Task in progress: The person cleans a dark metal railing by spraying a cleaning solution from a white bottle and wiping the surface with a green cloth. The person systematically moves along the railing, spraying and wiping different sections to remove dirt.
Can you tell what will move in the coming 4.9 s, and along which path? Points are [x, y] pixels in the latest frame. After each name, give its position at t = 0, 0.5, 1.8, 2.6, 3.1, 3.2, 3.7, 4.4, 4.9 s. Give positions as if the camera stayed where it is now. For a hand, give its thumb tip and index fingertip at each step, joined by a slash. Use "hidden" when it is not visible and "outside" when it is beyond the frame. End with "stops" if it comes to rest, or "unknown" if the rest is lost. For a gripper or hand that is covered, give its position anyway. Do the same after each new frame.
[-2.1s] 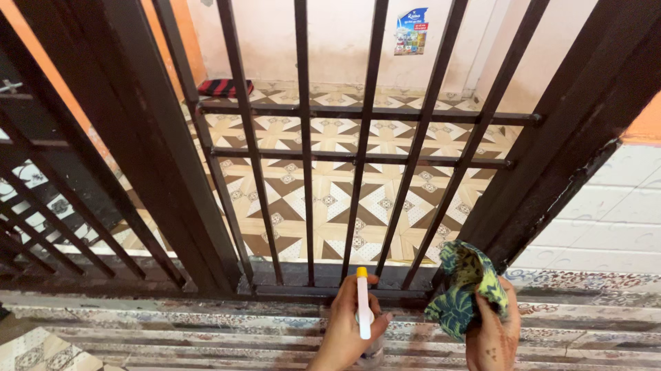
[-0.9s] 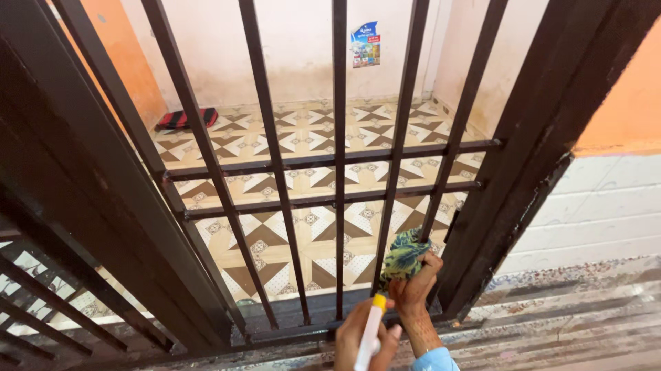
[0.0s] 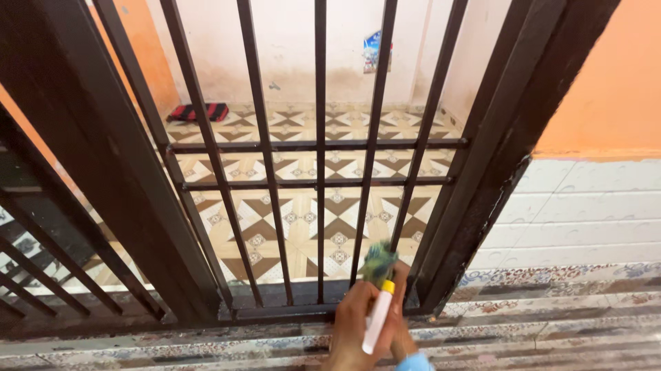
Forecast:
white spray bottle with yellow nozzle: [376, 322] [395, 311] [369, 281] [366, 282] [369, 286] [369, 285] [368, 285] [376, 283] [374, 269]
green patterned cloth: [378, 262] [415, 321] [434, 243] [417, 257] [416, 255] [406, 274] [436, 212] [442, 221] [425, 239]
left hand: [396, 308]/[380, 302] [415, 306]/[397, 297] [383, 272]/[388, 271] [379, 267]/[385, 257] [382, 269]/[385, 262] [381, 269]/[384, 263] [380, 275]/[385, 263] [385, 270]/[389, 262] [385, 253]/[390, 245]
right hand: [385, 271]/[392, 256] [419, 295]/[417, 286] [425, 247]/[428, 239] [413, 273]/[412, 260] [413, 273]/[413, 264] [406, 288]/[407, 279] [434, 226]/[431, 215] [435, 238]/[433, 230] [425, 257]/[424, 247]

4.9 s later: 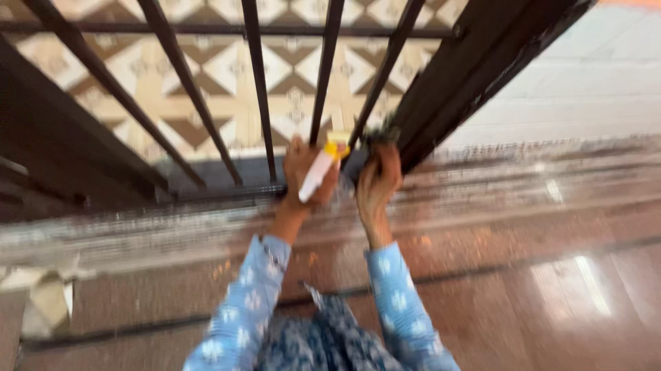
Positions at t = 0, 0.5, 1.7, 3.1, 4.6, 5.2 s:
white spray bottle with yellow nozzle: [323, 177] [321, 197] [330, 197] stops
green patterned cloth: [380, 137] [397, 102] [370, 174] [382, 151] [382, 148] [387, 138]
left hand: [334, 158]/[340, 149] [330, 179]/[335, 167] [340, 180]/[345, 171] stops
right hand: [380, 157]/[378, 146] [393, 124]/[391, 110] [369, 185]/[369, 176] [384, 173]/[381, 161] [384, 168]/[380, 156] [386, 160]/[382, 147]

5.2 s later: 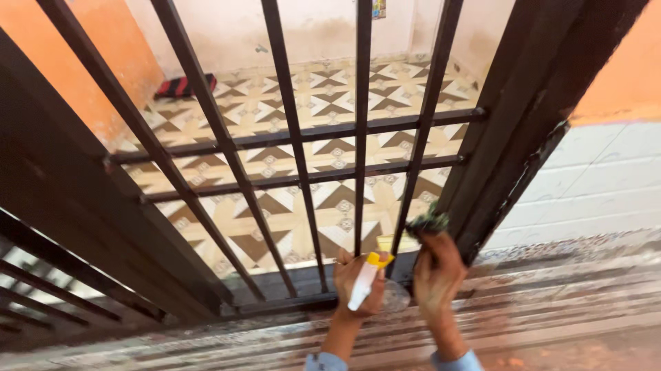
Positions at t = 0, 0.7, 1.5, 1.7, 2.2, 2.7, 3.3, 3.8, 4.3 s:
green patterned cloth: [428, 224] [425, 243] [434, 236] [462, 195] [429, 239] [430, 225] [440, 196] [417, 262] [516, 180]
right hand: [428, 245]/[423, 232] [423, 259]/[422, 250] [431, 252]/[426, 239] [450, 211]/[445, 196] [424, 255]/[424, 251] [430, 237]/[424, 228] [438, 206]/[433, 199] [427, 269]/[415, 261] [492, 192]/[479, 166]

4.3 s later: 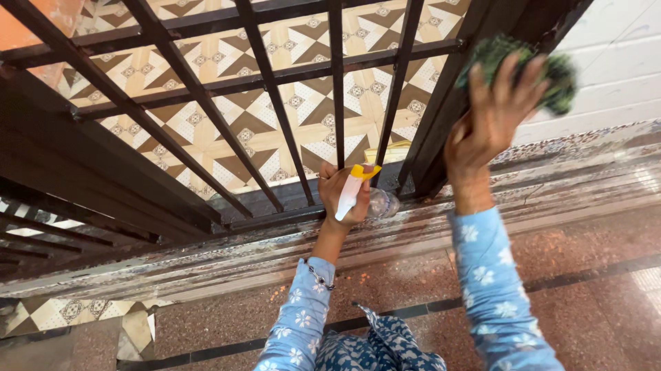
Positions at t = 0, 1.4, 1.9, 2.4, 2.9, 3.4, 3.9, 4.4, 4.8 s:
white spray bottle with yellow nozzle: [357, 195] [358, 190] [356, 191] [359, 188] [362, 194] [362, 193] [359, 192] [369, 210] [346, 220]
green patterned cloth: [516, 72] [465, 135] [511, 94] [449, 117] [416, 185] [416, 182] [398, 165] [404, 173] [420, 187]
left hand: [366, 179]/[370, 170] [368, 176]/[371, 167] [366, 176]/[369, 169] [368, 172]/[371, 164] [371, 177]/[374, 169] [372, 177]/[375, 168] [376, 181]/[372, 167] [382, 196]/[385, 183] [351, 215]/[345, 199]
right hand: [488, 91]/[475, 58] [451, 140]/[436, 127] [521, 107]/[515, 93] [440, 126]/[434, 133] [414, 208]/[410, 194] [408, 203]/[408, 178] [400, 199]/[402, 170] [405, 196]/[404, 172] [413, 206]/[416, 185]

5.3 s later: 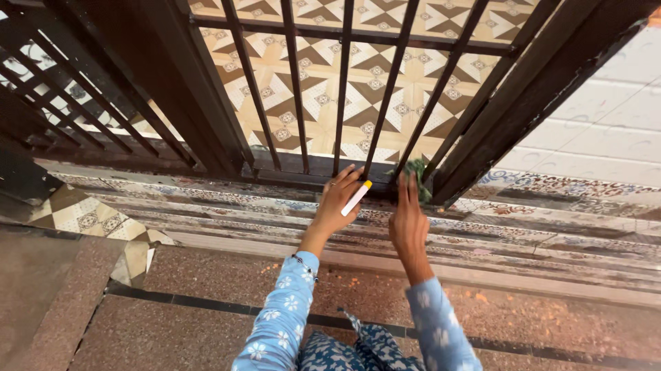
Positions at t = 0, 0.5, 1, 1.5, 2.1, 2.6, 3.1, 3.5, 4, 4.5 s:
white spray bottle with yellow nozzle: [354, 201] [358, 202] [381, 231] [344, 224] [306, 226] [339, 220] [297, 191] [289, 187] [291, 187] [281, 176]
green patterned cloth: [417, 178] [414, 173] [441, 231] [432, 222] [401, 220] [440, 204] [389, 184] [322, 187] [408, 180] [278, 152]
left hand: [357, 202]/[362, 188] [363, 206]/[364, 194] [393, 227]/[385, 223] [353, 213]/[347, 211] [315, 217]/[310, 210] [348, 214]/[340, 208] [295, 188]/[294, 167] [290, 191]/[286, 162] [293, 187]/[287, 160] [286, 180]/[282, 156]
right hand: [407, 214]/[407, 177] [403, 200]/[402, 171] [450, 246]/[453, 228] [443, 233]/[445, 217] [417, 228]/[414, 215] [444, 216]/[453, 207] [379, 205]/[379, 188] [318, 195]/[310, 180] [393, 206]/[398, 185] [279, 192]/[278, 184]

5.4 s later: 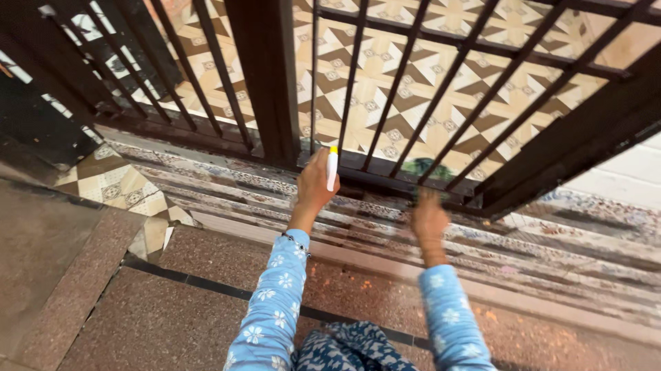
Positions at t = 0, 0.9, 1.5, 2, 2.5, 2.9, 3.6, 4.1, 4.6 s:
white spray bottle with yellow nozzle: [330, 172] [327, 166] [329, 160] [394, 200] [386, 198] [384, 200] [382, 195] stops
green patterned cloth: [427, 173] [380, 167] [431, 174] [495, 214] [464, 178] [464, 203] [627, 137] [557, 91] [469, 175]
left hand: [334, 171]/[326, 147] [329, 169]/[326, 148] [335, 166]/[325, 142] [397, 196]/[396, 177] [388, 202]/[391, 175] [384, 198]/[387, 172] [386, 201]/[386, 174] stops
right hand: [421, 205]/[422, 185] [365, 200]/[368, 179] [423, 211]/[430, 185] [497, 227]/[503, 213] [451, 212]/[466, 187] [454, 230]/[466, 204] [583, 207]/[613, 167] [561, 92]/[557, 84] [475, 175]/[479, 171]

